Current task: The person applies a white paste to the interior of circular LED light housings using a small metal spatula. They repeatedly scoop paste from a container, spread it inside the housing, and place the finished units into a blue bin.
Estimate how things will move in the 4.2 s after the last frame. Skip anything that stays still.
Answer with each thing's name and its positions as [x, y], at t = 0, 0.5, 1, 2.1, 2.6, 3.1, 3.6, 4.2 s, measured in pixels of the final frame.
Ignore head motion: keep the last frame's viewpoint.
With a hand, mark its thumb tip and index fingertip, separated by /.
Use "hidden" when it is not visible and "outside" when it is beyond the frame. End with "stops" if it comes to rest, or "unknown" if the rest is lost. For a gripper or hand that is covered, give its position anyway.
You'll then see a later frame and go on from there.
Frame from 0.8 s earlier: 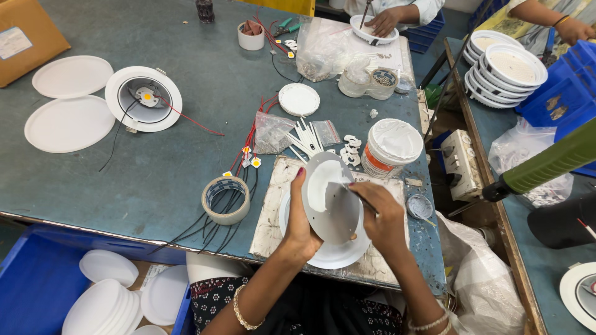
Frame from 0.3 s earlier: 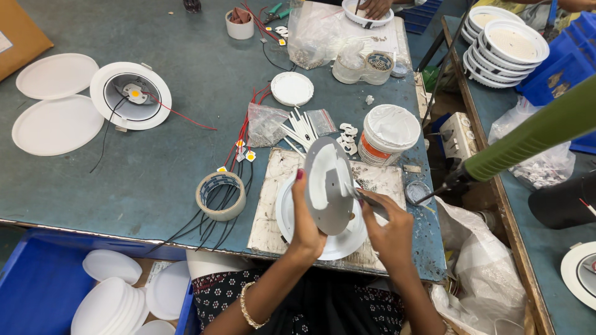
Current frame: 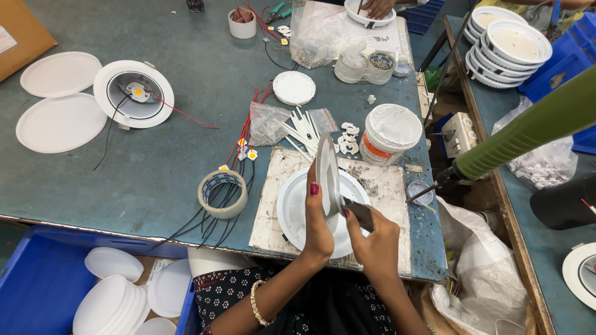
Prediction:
round metal LED plate: [328, 183] [334, 176] [328, 188] [326, 190] [323, 193] [324, 201] [327, 207] [313, 182]
small metal spatula: [356, 211] [365, 209] [358, 197] [326, 220] [324, 227] [335, 186] [352, 183] [325, 221]
left hand: [317, 190]/[320, 160] [337, 203]/[326, 156] [308, 200]/[333, 182] [291, 179]/[325, 174] [289, 183]/[323, 176] [299, 192]/[330, 185] [291, 185]/[327, 181] [270, 163]/[312, 156]
right hand: [347, 213]/[348, 205] [352, 216]/[354, 214] [350, 200]/[350, 191] [347, 224]/[332, 207] [333, 237]/[326, 218] [335, 195]/[330, 173] [357, 196]/[349, 177] [339, 242]/[322, 218]

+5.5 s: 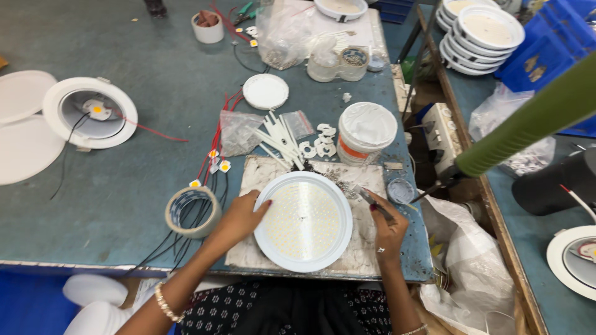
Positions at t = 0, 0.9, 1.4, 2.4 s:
round metal LED plate: [303, 221] hidden hidden [222, 92]
small metal spatula: [372, 202] [317, 224] [324, 215] [355, 188]
white round light housing: [303, 221] hidden hidden [223, 91]
left hand: [272, 202]/[261, 198] [334, 167]/[333, 159] [361, 185]/[357, 166] [294, 217]/[290, 196]
right hand: [373, 208]/[371, 193] [321, 235]/[316, 219] [329, 223]/[323, 209] [356, 198]/[349, 183]

